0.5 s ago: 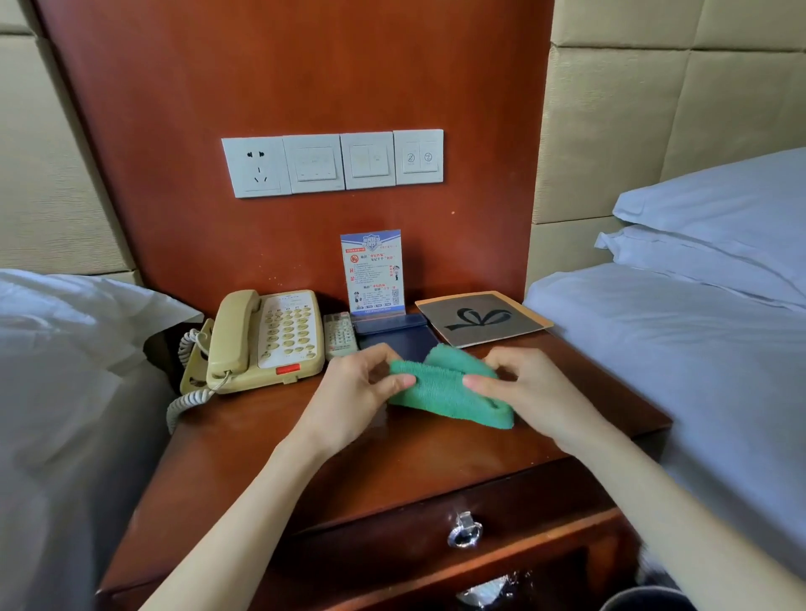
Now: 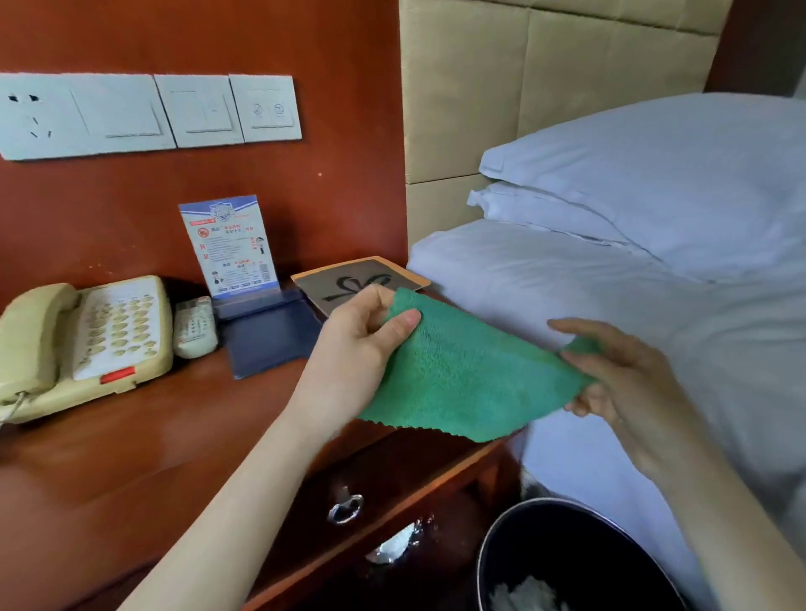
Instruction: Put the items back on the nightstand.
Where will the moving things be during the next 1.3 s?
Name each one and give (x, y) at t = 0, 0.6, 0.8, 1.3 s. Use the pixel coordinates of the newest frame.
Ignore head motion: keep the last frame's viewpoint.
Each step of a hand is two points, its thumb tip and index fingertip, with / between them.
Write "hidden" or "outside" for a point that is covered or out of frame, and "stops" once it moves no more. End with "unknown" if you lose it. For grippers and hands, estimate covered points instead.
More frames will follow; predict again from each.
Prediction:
green cleaning cloth: (463, 373) (519, 503) (502, 543) (492, 567)
left hand: (421, 309)/(406, 324) (485, 459)/(491, 469) (464, 506)/(469, 519) (411, 541)/(430, 545)
right hand: (559, 357)/(549, 326) (579, 500)/(560, 474) (568, 509)/(554, 493) (543, 521)/(541, 528)

